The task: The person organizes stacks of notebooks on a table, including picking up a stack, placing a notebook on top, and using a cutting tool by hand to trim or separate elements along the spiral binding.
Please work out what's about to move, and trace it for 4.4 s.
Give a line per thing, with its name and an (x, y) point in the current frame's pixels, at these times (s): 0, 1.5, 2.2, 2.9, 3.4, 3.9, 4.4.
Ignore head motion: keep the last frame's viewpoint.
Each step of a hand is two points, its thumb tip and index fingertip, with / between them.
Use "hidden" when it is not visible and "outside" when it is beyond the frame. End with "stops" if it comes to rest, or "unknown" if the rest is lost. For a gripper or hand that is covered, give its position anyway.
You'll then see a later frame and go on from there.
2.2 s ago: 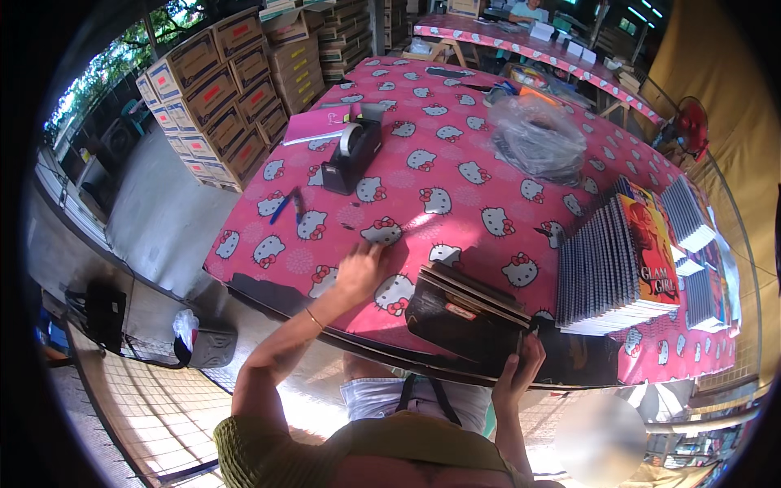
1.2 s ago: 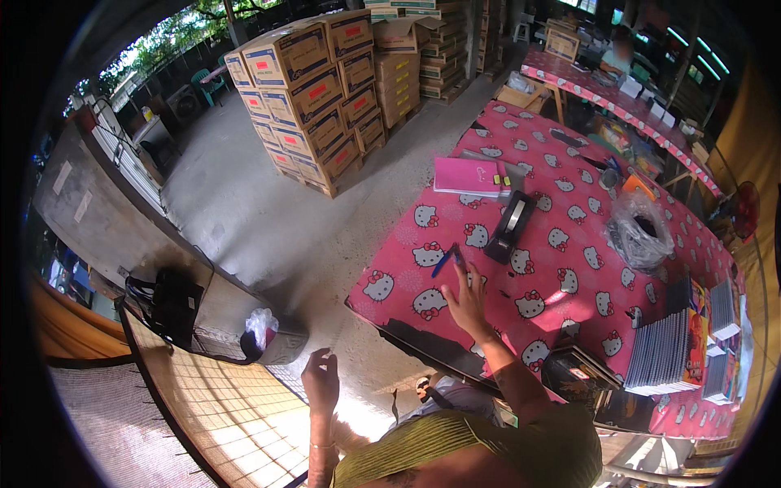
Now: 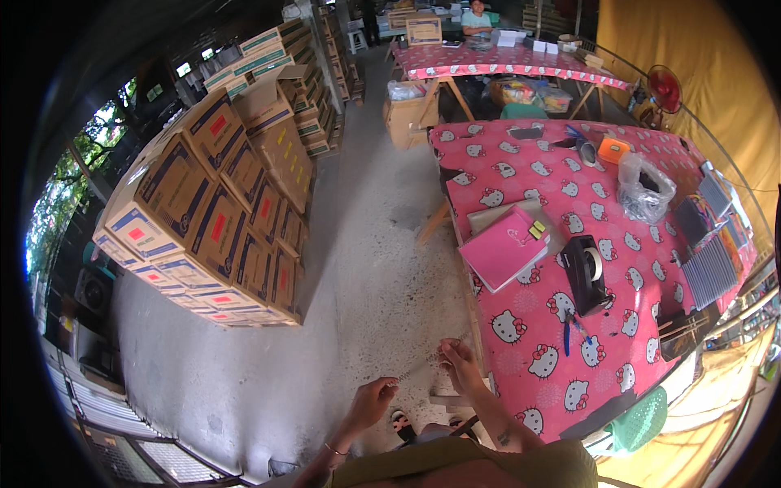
thin black spiral coil: (417, 367) (420, 83) (461, 35) (473, 36) (461, 35) hidden hidden
left hand: (395, 389)/(393, 382) (416, 90)/(420, 94) (426, 68)/(428, 71) (441, 67)/(440, 66) stops
right hand: (448, 344)/(444, 342) (423, 71)/(422, 73) (460, 36)/(460, 37) (474, 36)/(474, 37) (461, 35)/(462, 36) stops

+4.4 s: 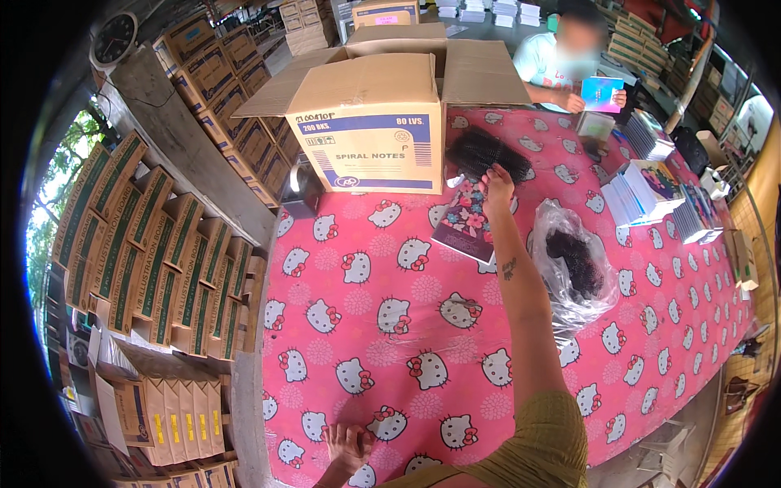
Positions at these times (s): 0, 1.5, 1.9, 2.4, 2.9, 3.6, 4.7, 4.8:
left hand: (368, 436)/(359, 432) outside outside unknown
right hand: (489, 169)/(494, 163) outside/(268, 486) (297, 454)/(300, 454) outside outside unknown

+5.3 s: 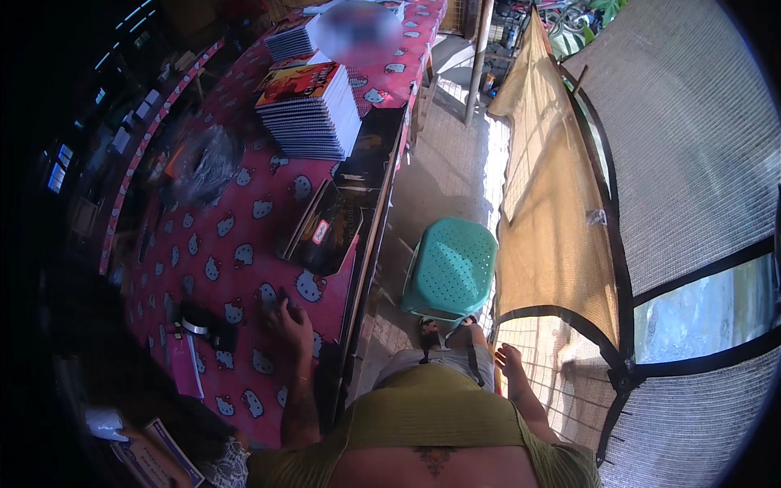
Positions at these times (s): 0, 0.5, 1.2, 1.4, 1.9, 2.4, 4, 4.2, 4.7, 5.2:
blue-handled cutting pliers: (289, 307) (289, 307) (267, 344) (269, 340) (262, 348) (265, 329) stops
notebook stack with orange and purple cover: (293, 38) (293, 38) (293, 38) (293, 38) (293, 38) (293, 38) (297, 34) (295, 30) (238, 16) (230, 112)
left hand: (296, 310)/(282, 299) (294, 308)/(280, 297) (276, 342)/(260, 353) (276, 337)/(263, 356) (271, 343)/(254, 365) (354, 69)/(323, 70) (287, 31)/(293, 42) (284, 28)/(284, 35) (227, 15)/(224, 28) (219, 125)/(226, 131)
right hand: (502, 348)/(501, 342) (481, 269)/(479, 268) (449, 176)/(446, 177) (459, 166)/(457, 167) (461, 143)/(458, 146) (360, 52)/(351, 61) (308, 23)/(305, 36) (308, 20)/(303, 33) outside/(251, 13) (239, 89)/(239, 102)

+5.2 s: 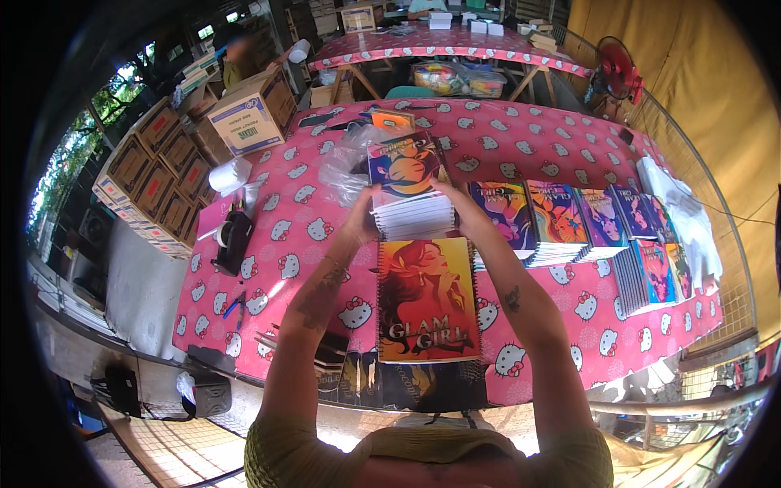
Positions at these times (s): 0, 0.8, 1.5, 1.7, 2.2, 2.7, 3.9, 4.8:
notebook stack with red and yellow Glam Girl cover: (426, 300) (423, 303) (439, 301) (455, 307) (436, 331) (408, 366) stops
notebook stack with orange and purple cover: (409, 183) (430, 216) stops
black folded cardboard bundle: (311, 354) (311, 354) (311, 354) (311, 354) (309, 358) (258, 262) (408, 410) (356, 334)
left hand: (379, 184)/(395, 187) (412, 219)/(419, 223) (388, 325)/(411, 318) (403, 344)/(406, 338) (284, 347)/(277, 326) (243, 259)/(234, 249) (409, 405)/(405, 393) (348, 328)/(338, 321)
right hand: (434, 180)/(442, 179) (477, 288)/(463, 292) unknown

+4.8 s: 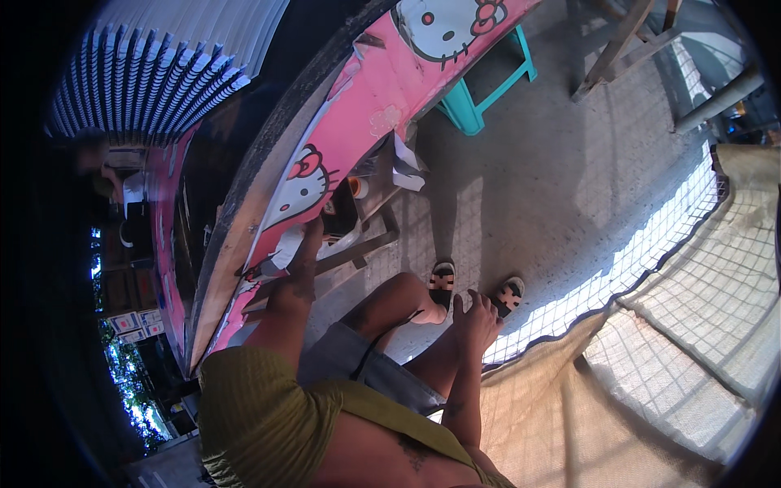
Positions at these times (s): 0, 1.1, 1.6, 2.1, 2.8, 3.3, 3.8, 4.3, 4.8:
blue-handled cutting pliers: (152, 286) (152, 286) (152, 286) (170, 276) (59, 175) hidden (62, 197) (53, 177) (59, 174)
left hand: (323, 211)/(313, 214) (390, 273)/(382, 255) (194, 289)/(168, 261) (180, 280)/(167, 275) (67, 149)/(97, 116) (48, 198)/(71, 150) (66, 170)/(94, 135) (63, 136)/(84, 118) (69, 143)/(95, 122)
right hand: (463, 297)/(477, 292) (463, 307)/(476, 303) (491, 256)/(486, 250) unknown

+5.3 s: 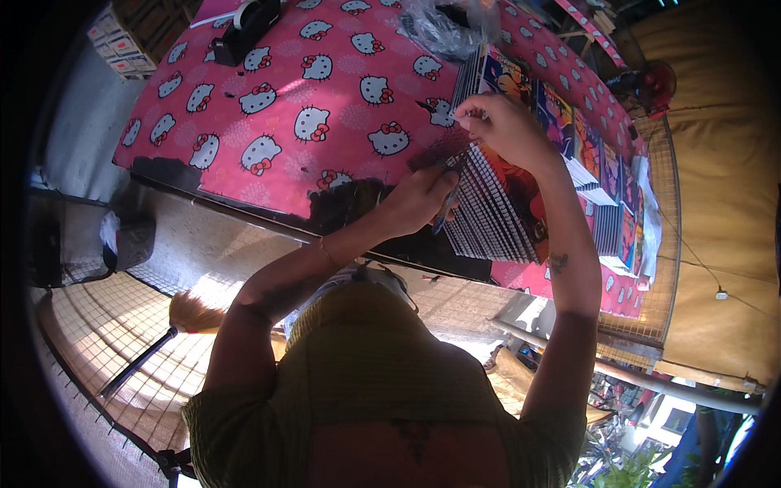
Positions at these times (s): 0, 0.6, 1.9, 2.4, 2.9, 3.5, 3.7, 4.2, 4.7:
blue-handled cutting pliers: (447, 199) (450, 190) (439, 191) (431, 199) (429, 202) (426, 204) (429, 191) (427, 197) (425, 202)
left hand: (454, 175)/(453, 189) (459, 177)/(454, 193) (451, 184)/(444, 199) (444, 178)/(443, 187) (442, 183)/(441, 194) (439, 185)/(439, 196) (443, 180)/(441, 192) (440, 188)/(437, 202) (438, 189)/(436, 203)
right hand: (464, 123)/(461, 116) (452, 135)/(464, 124) (448, 135)/(457, 132) (441, 144)/(454, 135) (433, 130)/(442, 117) (431, 142)/(446, 130) (436, 151)/(448, 136) stops

